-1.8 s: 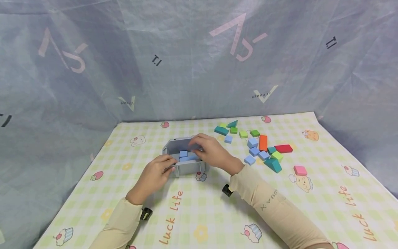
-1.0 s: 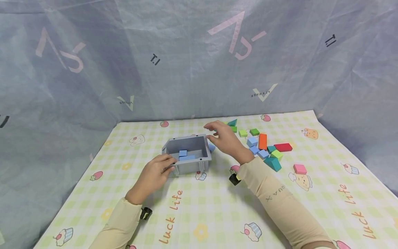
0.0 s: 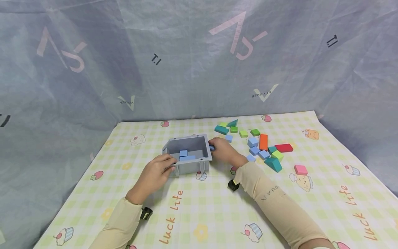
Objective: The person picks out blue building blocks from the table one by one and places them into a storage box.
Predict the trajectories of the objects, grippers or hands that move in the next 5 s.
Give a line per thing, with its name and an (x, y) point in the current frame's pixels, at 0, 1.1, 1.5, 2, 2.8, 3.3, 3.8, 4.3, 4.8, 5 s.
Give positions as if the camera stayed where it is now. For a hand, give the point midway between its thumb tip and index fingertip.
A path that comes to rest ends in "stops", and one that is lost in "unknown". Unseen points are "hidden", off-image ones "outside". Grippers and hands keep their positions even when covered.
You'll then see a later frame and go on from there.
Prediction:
light blue block: (212, 148) (213, 147) (219, 140) (211, 133) hidden hidden hidden hidden hidden hidden
right hand: (208, 148) (212, 150) (218, 141) (209, 134) (189, 155) (189, 154) (205, 137) (235, 131) (249, 142) (249, 143)

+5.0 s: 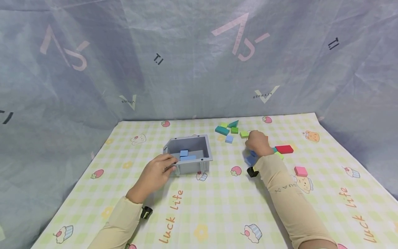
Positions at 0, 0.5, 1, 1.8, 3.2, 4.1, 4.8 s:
light blue block: hidden hidden (247, 131) (205, 140) (194, 156) hidden hidden
right hand: (250, 144) (250, 144) (246, 132) (200, 141) (186, 160) (200, 142) (219, 134)

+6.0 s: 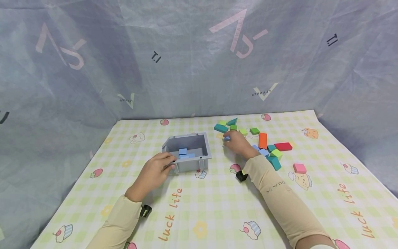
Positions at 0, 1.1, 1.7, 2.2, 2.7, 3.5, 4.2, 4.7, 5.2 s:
light blue block: (227, 138) (227, 138) (229, 126) (213, 127) (200, 137) (197, 152) stops
right hand: (224, 140) (225, 138) (224, 125) (209, 127) (195, 137) (192, 148) (234, 141) (248, 149) (251, 151)

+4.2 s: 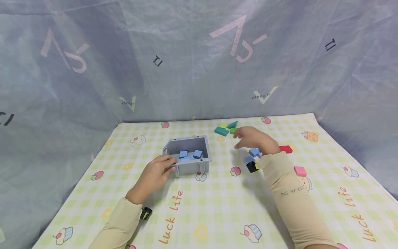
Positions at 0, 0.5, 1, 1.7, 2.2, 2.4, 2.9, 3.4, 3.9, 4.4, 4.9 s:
light blue block: (254, 152) hidden hidden hidden (226, 150) (226, 149) (226, 141) (210, 142) (199, 148) (199, 154) (199, 154)
right hand: (234, 143) (248, 152) (251, 153) (241, 150) (229, 150) (227, 149) (224, 141) (206, 143) (195, 151) (199, 149) (213, 136)

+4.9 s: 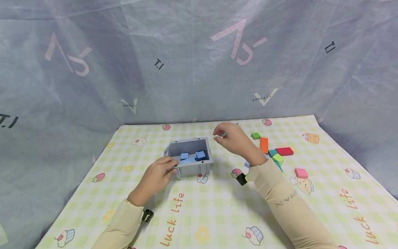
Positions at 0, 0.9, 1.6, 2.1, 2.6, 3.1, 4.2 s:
light blue block: (264, 158) (264, 158) (264, 158) (265, 159) (262, 160) (260, 161) (240, 134)
right hand: (215, 137) (247, 140) (259, 156) (257, 159) (256, 161) (258, 160) (239, 131)

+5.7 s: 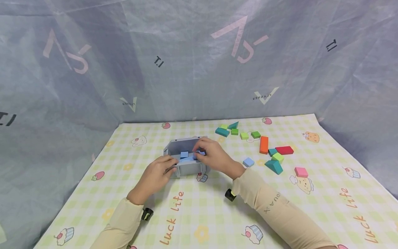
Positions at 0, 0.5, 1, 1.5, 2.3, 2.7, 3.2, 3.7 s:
light blue block: (248, 162) (248, 162) (248, 162) (248, 162) (248, 162) (248, 163) (236, 164) (233, 141)
right hand: (194, 154) (193, 155) (201, 146) (219, 140) (244, 162) (242, 162) (233, 161) (231, 140)

